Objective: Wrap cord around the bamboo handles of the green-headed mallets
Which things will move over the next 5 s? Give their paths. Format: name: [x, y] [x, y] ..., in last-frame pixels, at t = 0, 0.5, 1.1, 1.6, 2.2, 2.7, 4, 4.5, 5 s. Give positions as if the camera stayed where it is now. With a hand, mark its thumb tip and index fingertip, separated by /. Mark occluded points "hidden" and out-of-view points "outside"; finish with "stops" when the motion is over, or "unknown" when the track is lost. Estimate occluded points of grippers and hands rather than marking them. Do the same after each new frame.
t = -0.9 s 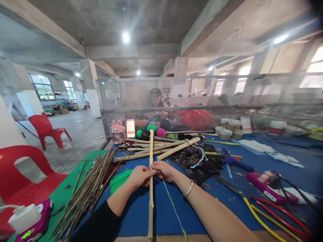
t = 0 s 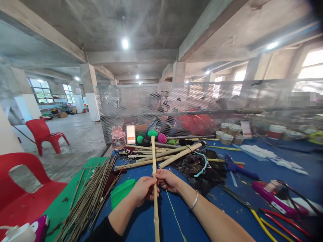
left hand: [159, 178]/[157, 185] [159, 178]/[156, 186] [160, 180]/[156, 187] [160, 179]/[155, 188] [162, 180]/[156, 188] [164, 183]/[157, 188] [156, 176]/[158, 181] [160, 177]/[158, 184] [160, 179]/[162, 181]

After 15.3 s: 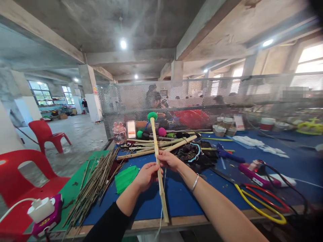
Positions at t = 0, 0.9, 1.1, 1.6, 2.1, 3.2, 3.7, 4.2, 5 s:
green-headed bamboo mallet: [157, 157] [152, 170] [153, 172] [151, 172] [151, 173] [155, 166] [156, 163] [155, 163] [154, 165]
thin pale yellow-green cord: [163, 202] [164, 205] [164, 209] [162, 208] [162, 207] [165, 196] [165, 190] [163, 194] [165, 196]
left hand: [161, 166]/[162, 168] [156, 176]/[157, 183] [155, 179]/[157, 182] [152, 177]/[154, 180] [155, 177]/[150, 173] [160, 169]/[157, 174] [161, 168]/[158, 172] [160, 168]/[159, 172] [160, 171]/[159, 179]
right hand: [156, 158]/[157, 159] [153, 170]/[154, 170] [152, 172]/[153, 172] [153, 173]/[153, 173] [152, 173]/[155, 173] [155, 165]/[159, 166] [155, 163]/[158, 166] [155, 161]/[158, 165] [155, 164]/[155, 168]

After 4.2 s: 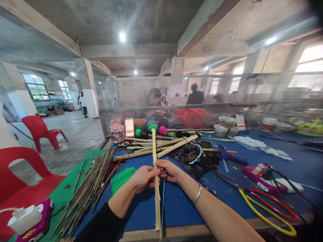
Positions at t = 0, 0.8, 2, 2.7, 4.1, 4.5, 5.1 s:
green-headed bamboo mallet: [155, 166] [154, 168] [153, 174] [152, 172] [152, 172] [153, 173] [155, 174]
thin pale yellow-green cord: [163, 200] [165, 203] [162, 208] stops
left hand: [161, 171]/[158, 176] [160, 175]/[158, 184] [158, 182]/[154, 186] [155, 181]/[156, 187] [153, 180]/[150, 171] [155, 179]/[156, 178] [158, 185]/[158, 186]
right hand: [155, 164]/[158, 167] [154, 167]/[154, 171] [151, 170]/[155, 174] [151, 170]/[152, 172] [150, 173]/[153, 175] [153, 170]/[152, 172] [154, 169]/[154, 172]

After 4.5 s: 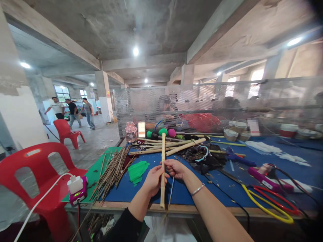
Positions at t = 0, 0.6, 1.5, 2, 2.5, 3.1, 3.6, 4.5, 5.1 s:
left hand: [165, 167]/[165, 168] [167, 170]/[167, 172] [168, 171]/[167, 174] [167, 169]/[163, 167] [162, 172]/[163, 166] [165, 166]/[164, 169] [167, 168]/[166, 172] [167, 169]/[165, 173] [161, 170]/[163, 169]

